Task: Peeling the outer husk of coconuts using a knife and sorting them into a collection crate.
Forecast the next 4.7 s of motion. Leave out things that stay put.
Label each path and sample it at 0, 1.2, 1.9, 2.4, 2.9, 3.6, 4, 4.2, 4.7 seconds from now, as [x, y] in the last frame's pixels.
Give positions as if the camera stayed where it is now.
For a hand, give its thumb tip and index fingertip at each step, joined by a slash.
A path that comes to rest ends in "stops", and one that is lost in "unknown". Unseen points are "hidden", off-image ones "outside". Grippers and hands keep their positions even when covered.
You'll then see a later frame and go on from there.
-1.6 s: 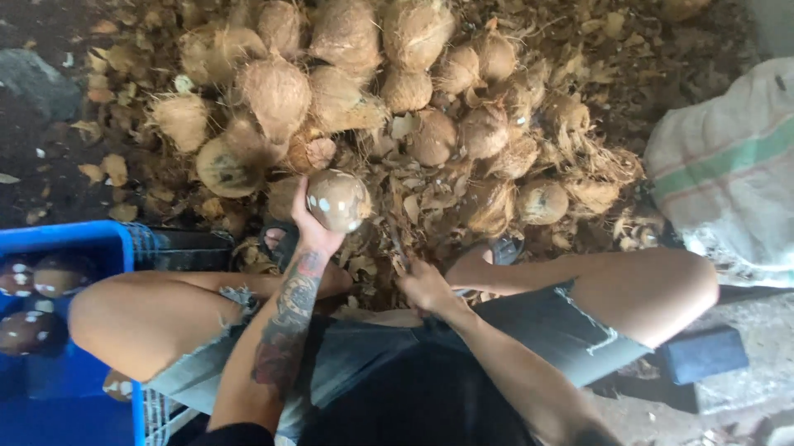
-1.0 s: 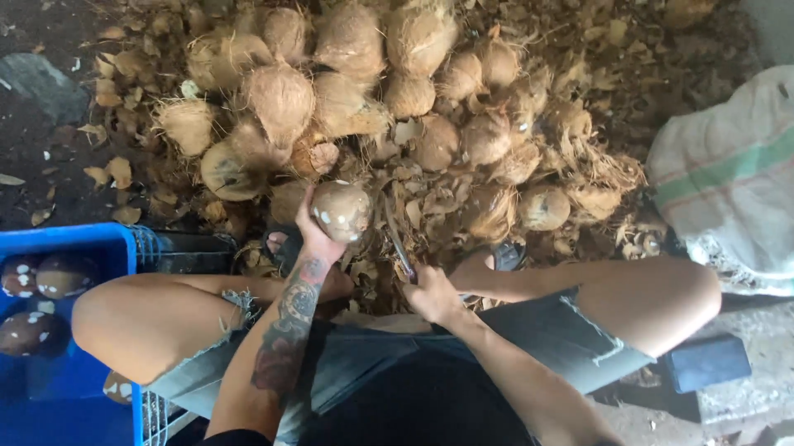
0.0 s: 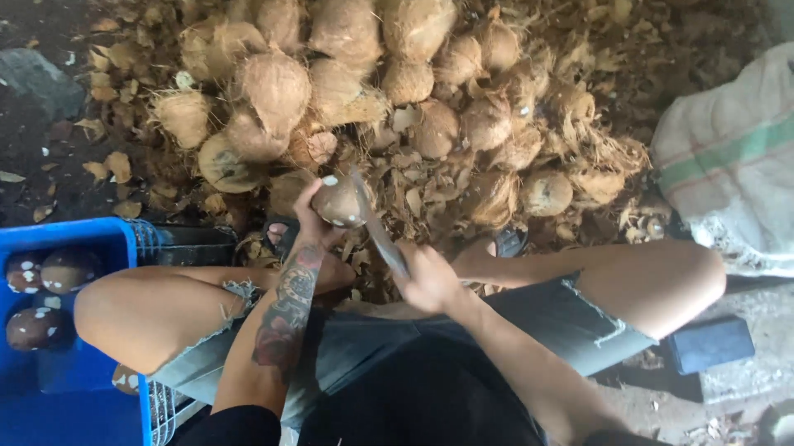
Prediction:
peeled brown coconut with white spots: [342, 201] [346, 196] [357, 213] [343, 206] [350, 209] stops
curved knife: [380, 233] [408, 231] [370, 261] [432, 209] [390, 233] [413, 280] [399, 247] [403, 232] [394, 227]
left hand: [324, 183]/[338, 178] [320, 171]/[333, 166] [354, 178]/[348, 184] [323, 180]/[341, 181] [340, 174]/[348, 180] [335, 182]/[355, 188] [344, 180]/[361, 191] [331, 179]/[353, 185] [341, 182]/[355, 191]
right hand: [402, 274]/[397, 272] [399, 273]/[408, 291] [410, 284]/[407, 267] [428, 262]/[418, 255] [399, 268]/[402, 261] [409, 285]/[409, 275] [402, 283]/[407, 268] [407, 265]/[410, 257] [404, 266]/[411, 265]

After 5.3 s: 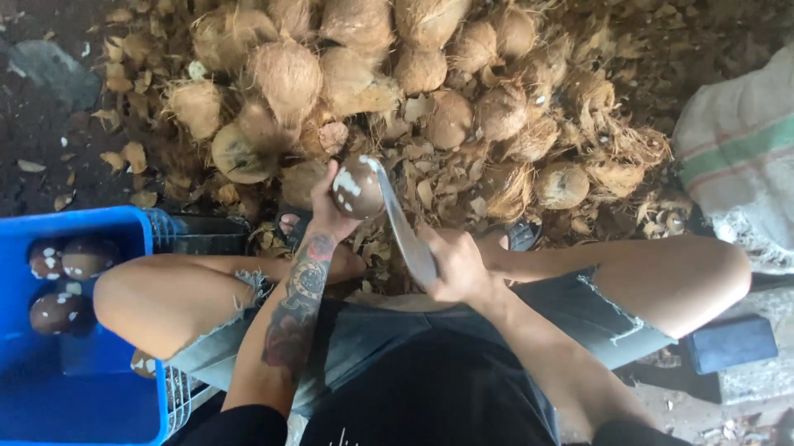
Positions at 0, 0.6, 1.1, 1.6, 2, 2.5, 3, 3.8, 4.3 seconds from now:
peeled brown coconut with white spots: [360, 187] [361, 196] [359, 205] [360, 192] [361, 201] [363, 198] [358, 205] [327, 175] outside
curved knife: [407, 238] [415, 212] [403, 229] [403, 215] [411, 209] [388, 229] [405, 189] [409, 206] [411, 216]
left hand: [338, 156]/[363, 169] [346, 170]/[368, 178] [342, 173]/[361, 181] [335, 171]/[353, 176] [335, 171]/[362, 172] [348, 174]/[360, 178] [338, 175]/[354, 179] [287, 156]/[312, 155] outside
right hand: [419, 268]/[426, 255] [411, 252]/[422, 252] [413, 260]/[421, 258] [418, 259]/[423, 243] [421, 249]/[422, 243] [411, 259]/[410, 244] [416, 229]/[423, 202] [343, 179]/[362, 157] outside

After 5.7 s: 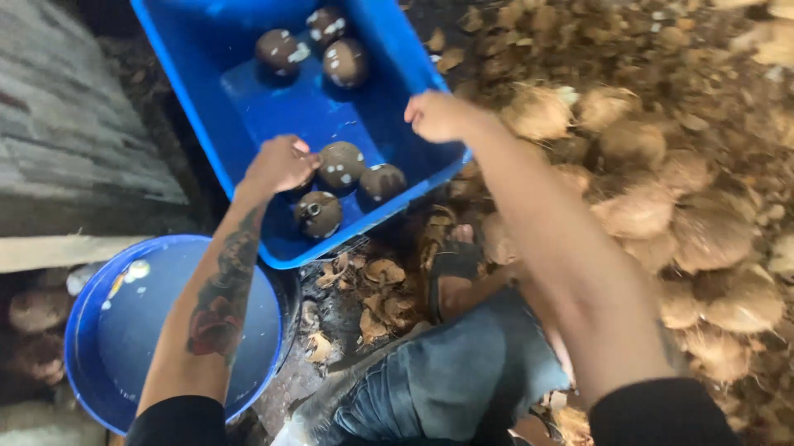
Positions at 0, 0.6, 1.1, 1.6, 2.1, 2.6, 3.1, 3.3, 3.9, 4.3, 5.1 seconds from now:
curved knife: [546, 360] [546, 360] [525, 341] [560, 357] outside [574, 439] [578, 412] [607, 400] [555, 347] [683, 413] [683, 413]
fibrous husked coconut: [500, 238] [500, 238] [500, 235] [507, 244] [603, 306] [572, 295] [573, 294] [592, 296] [557, 339] [547, 363] [569, 390]
left hand: [321, 160]/[307, 154] [703, 205]/[687, 197] [506, 218]/[482, 200] [522, 247]/[503, 219] [605, 254]/[606, 260] [564, 255]/[564, 257] [567, 249]/[560, 253] [594, 246]/[597, 264] [572, 293]/[562, 311] [571, 335]/[559, 329] [575, 374]/[599, 373]
right hand: [416, 120]/[408, 120] [767, 347]/[755, 319] [518, 391]/[526, 381] [542, 398]/[544, 380] outside [533, 434]/[522, 432] [524, 414]/[516, 418] [546, 399]/[543, 399] [524, 374]/[535, 368] [585, 342]/[568, 353] outside

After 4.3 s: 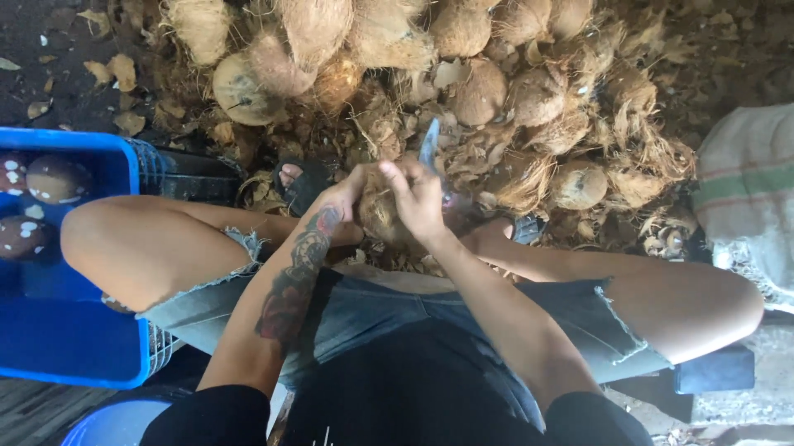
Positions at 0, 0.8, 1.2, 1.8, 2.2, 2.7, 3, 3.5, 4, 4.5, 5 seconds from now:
fibrous husked coconut: [387, 204] [417, 204] [386, 161] [401, 148] [398, 159] [408, 157] [416, 197] [409, 132] [414, 137] [421, 165] [393, 148]
left hand: [371, 168]/[399, 158] [397, 194]/[440, 159] [361, 139]/[384, 141] [382, 104]/[406, 113] [395, 111]/[390, 147] [396, 107]/[427, 119] [409, 160]/[432, 123] [363, 113]/[416, 107] [390, 105]/[385, 102] [392, 134]/[423, 129] [367, 106]/[398, 111]
right hand: [382, 161]/[391, 180] [593, 95]/[557, 124] [767, 104]/[783, 122] [594, 103]/[615, 88] [403, 113]/[393, 145] [539, 89]/[473, 126] [537, 95]/[471, 139] [747, 80]/[668, 110] [446, 108]/[450, 109] [656, 83]/[639, 79] [409, 158]/[409, 121]

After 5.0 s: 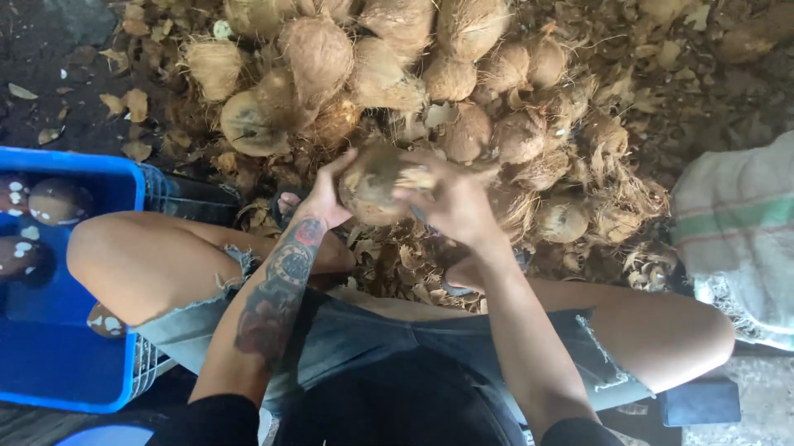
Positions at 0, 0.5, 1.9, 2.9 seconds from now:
curved knife: [430, 176] [430, 176] [434, 176] [407, 230]
fibrous husked coconut: [377, 186] [391, 223] [364, 190] [359, 179]
left hand: [355, 149]/[383, 155] [393, 193]/[394, 184] [343, 157]/[366, 168] [337, 149]/[343, 161]
right hand: [390, 195]/[391, 162] [501, 163]/[512, 146] [421, 219]/[423, 226] [405, 283]/[407, 296]

